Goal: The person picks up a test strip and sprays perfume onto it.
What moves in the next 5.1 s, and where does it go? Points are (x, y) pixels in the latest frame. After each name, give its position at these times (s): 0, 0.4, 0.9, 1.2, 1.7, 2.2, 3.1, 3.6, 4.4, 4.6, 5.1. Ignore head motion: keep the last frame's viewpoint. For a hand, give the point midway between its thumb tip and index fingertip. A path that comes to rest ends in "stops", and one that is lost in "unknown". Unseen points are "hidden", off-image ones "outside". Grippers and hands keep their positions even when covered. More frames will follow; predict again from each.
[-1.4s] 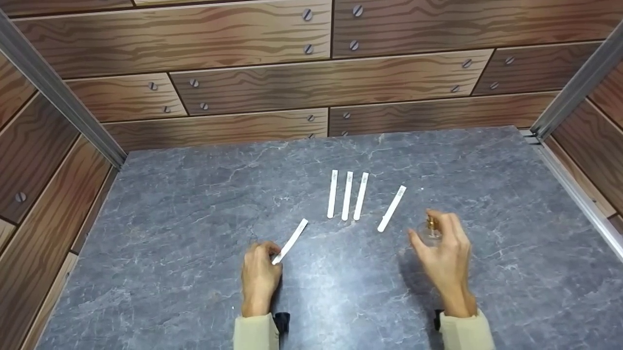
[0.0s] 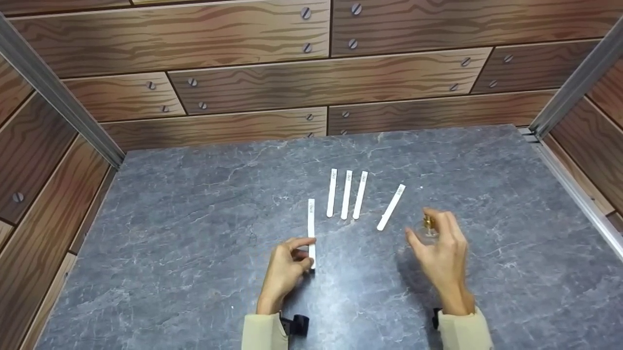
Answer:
white paper test strip: (311, 233) (330, 236) (342, 240) (348, 241) stops
clear perfume bottle with gold sprayer: (430, 229) (431, 230) (427, 231) (425, 232) (420, 234) stops
left hand: (323, 254) (338, 257) (350, 261) (355, 261) (359, 264) (359, 264) (357, 262) stops
right hand: (421, 224) (421, 223) (419, 225) (416, 226) stops

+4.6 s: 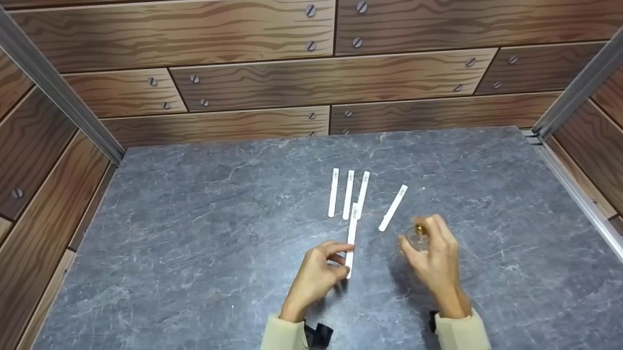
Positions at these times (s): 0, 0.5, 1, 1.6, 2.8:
white paper test strip: (351, 240) (352, 242) (359, 232) (364, 225) (372, 216)
left hand: (358, 261) (357, 261) (362, 254) (371, 250) (376, 238)
right hand: (412, 233) (414, 229) (426, 227) stops

